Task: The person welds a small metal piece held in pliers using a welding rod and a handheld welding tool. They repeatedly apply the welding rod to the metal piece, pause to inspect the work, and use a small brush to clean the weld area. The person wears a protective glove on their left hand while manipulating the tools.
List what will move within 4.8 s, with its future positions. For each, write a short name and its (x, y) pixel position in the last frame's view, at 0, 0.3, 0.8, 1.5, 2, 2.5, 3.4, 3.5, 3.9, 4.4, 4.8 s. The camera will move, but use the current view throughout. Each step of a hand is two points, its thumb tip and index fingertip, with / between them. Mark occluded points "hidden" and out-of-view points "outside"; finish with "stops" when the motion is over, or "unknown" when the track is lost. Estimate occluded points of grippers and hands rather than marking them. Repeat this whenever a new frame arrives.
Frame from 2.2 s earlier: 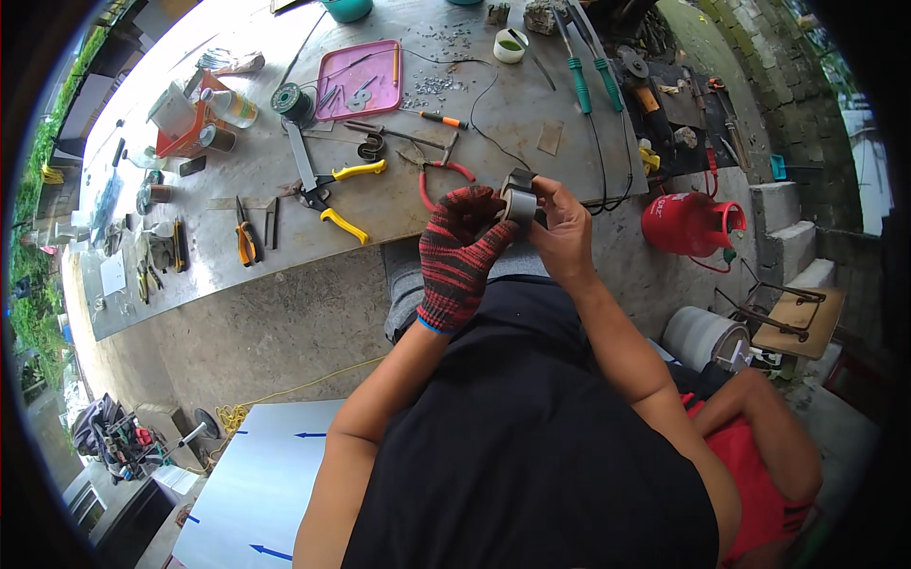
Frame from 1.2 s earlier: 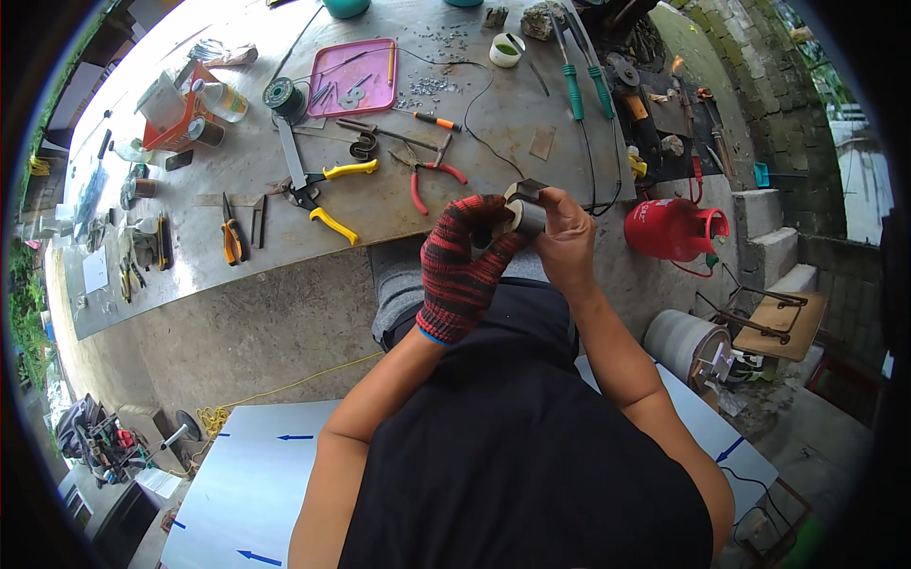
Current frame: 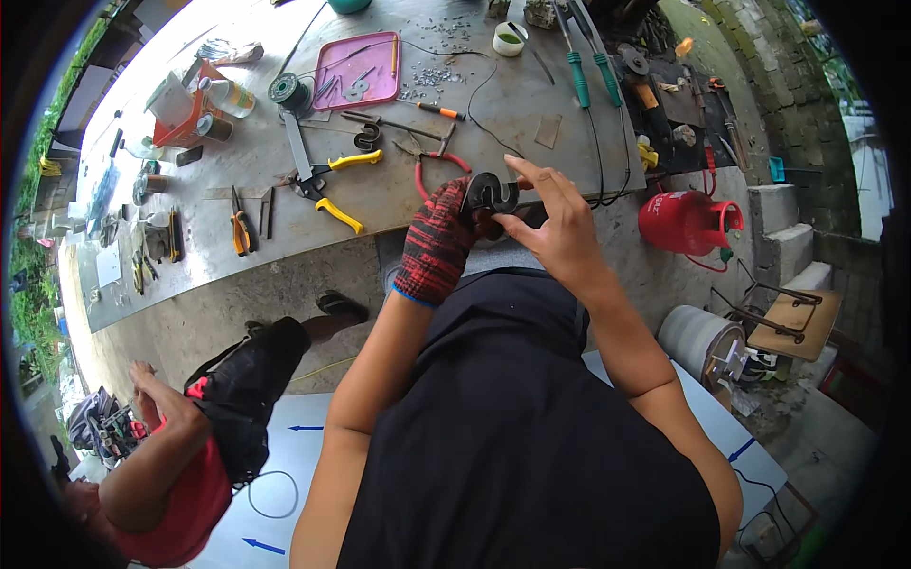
S-shaped metal piece: (491, 195) (492, 190) (481, 186) (479, 187) (479, 187) (489, 178) (510, 184) stops
T-handled forked metal rod tool: (401, 127) (401, 127) (401, 127) (401, 127) (396, 125) (444, 86) (524, 139) (527, 159) (531, 155) (512, 162) (512, 156)
left hand: (480, 205)/(481, 190) (480, 206)/(466, 171) (469, 192)/(463, 171) (428, 205)/(414, 188) (415, 238)/(399, 219) (485, 194)/(478, 163) (509, 175)/(516, 167) (515, 182)/(520, 172) (502, 196)/(482, 165) (500, 185)/(494, 165) (501, 186)/(493, 168)
right hand: (500, 222)/(516, 159) (496, 218)/(522, 173) (489, 207)/(504, 178) (481, 153)/(470, 143) (442, 142)/(438, 140) (485, 83)/(484, 67) (571, 138)/(559, 104) (565, 153)/(548, 129) (573, 144)/(563, 140) (556, 149)/(548, 149) (544, 147)/(547, 138)

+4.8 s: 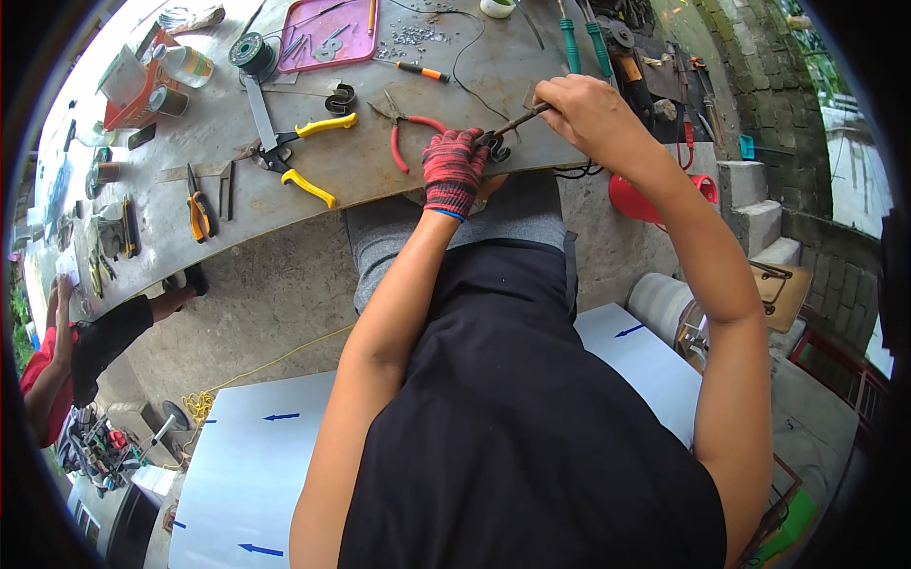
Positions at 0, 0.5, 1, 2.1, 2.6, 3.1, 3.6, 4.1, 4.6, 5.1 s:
right hand: (545, 112)/(549, 103) (533, 108)/(553, 103) (546, 126)/(545, 126) (543, 118)/(547, 115) (539, 128)/(549, 122) (552, 136)/(547, 132) (558, 133)/(557, 131) (564, 140)/(552, 136) (560, 139)/(555, 133) (554, 138)/(560, 131)

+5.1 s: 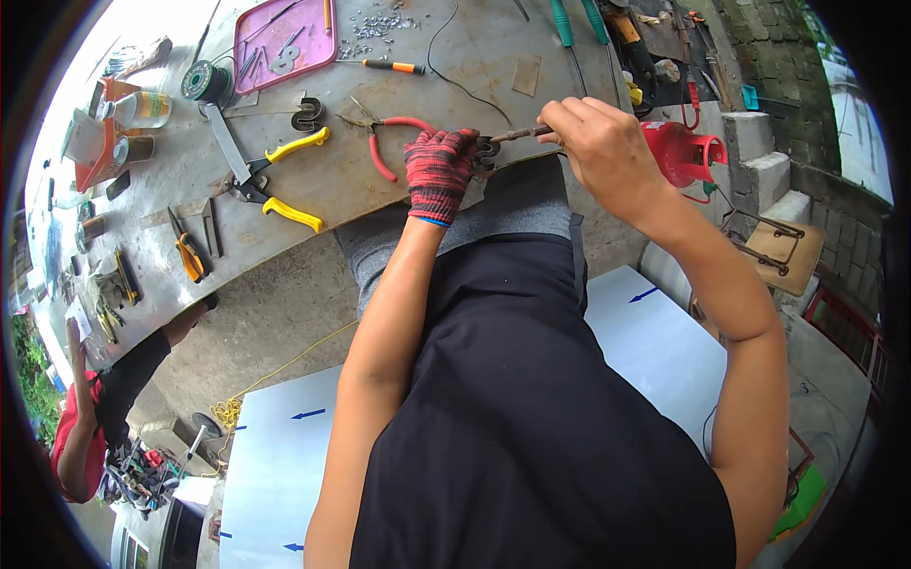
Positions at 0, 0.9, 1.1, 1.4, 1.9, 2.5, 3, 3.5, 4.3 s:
T-handled forked metal rod tool: (520, 134) (510, 143) (511, 141) (511, 144) (512, 150) (606, 95) (617, 108) (601, 79) (322, 98)
right hand: (548, 134)/(555, 127) (554, 138)/(549, 136) (554, 131)/(553, 128) (543, 135)/(554, 131) (554, 139)/(548, 135) (647, 111)/(636, 97) (657, 140)/(652, 125) (629, 116)/(628, 102) (371, 67)/(370, 72)

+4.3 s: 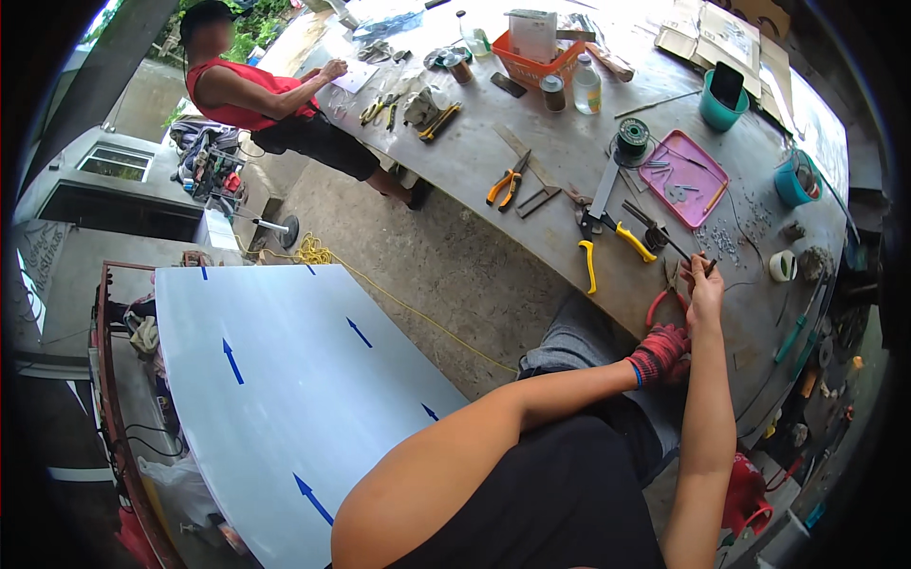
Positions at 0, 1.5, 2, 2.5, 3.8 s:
left hand: (684, 369)/(688, 347) (657, 326)/(660, 317) (670, 341)/(671, 331) (692, 382)/(697, 362) (697, 396)/(697, 370)
right hand: (696, 255)/(691, 256) (682, 373)/(713, 362) (682, 377)/(706, 371) (689, 394)/(718, 383) (689, 400)/(714, 387)

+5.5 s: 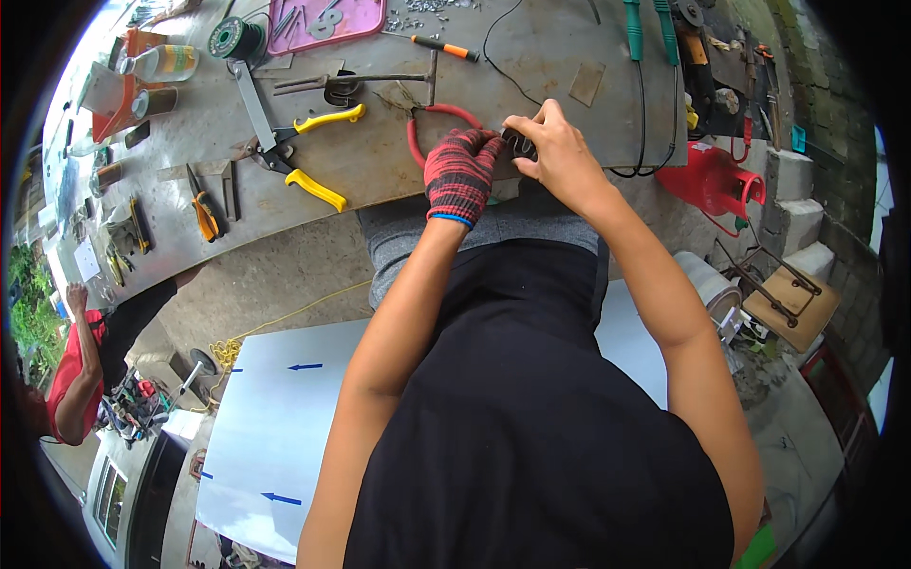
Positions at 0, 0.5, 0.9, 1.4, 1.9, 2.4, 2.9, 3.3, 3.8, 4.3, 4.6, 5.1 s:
right hand: (521, 163)/(510, 123) (527, 165)/(522, 123) (524, 166)/(520, 127) (518, 158)/(514, 122) (520, 158)/(514, 121) (527, 171)/(520, 128) (526, 164)/(523, 120) (519, 50)/(514, 40) (458, 14)/(449, 14) (443, 15)/(443, 11) (419, 18)/(415, 14) (414, 17)/(413, 14)

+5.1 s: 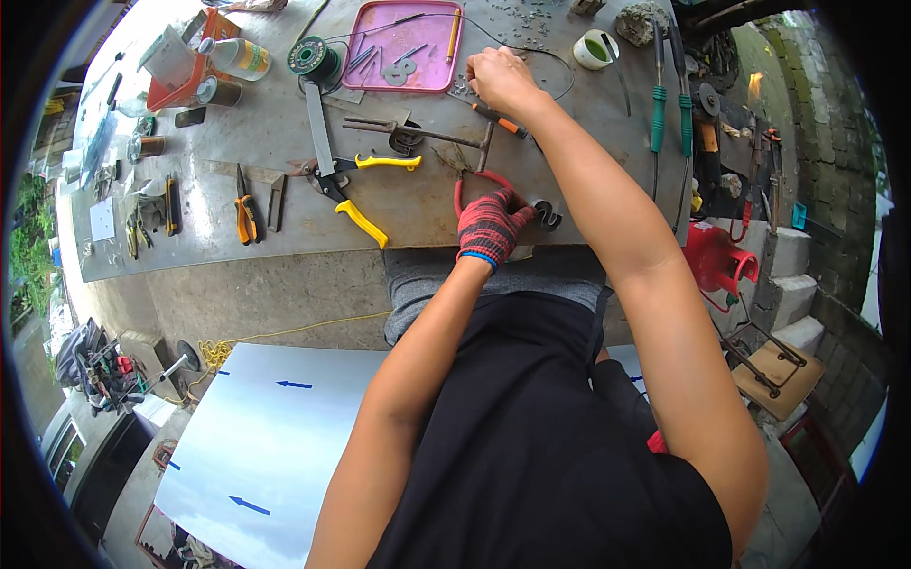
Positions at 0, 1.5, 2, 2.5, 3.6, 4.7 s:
right hand: (475, 81)/(474, 76) (471, 77)/(468, 73) (486, 77)/(475, 78) (479, 79)/(472, 78) (555, 202)/(554, 193) (557, 211)/(562, 199)

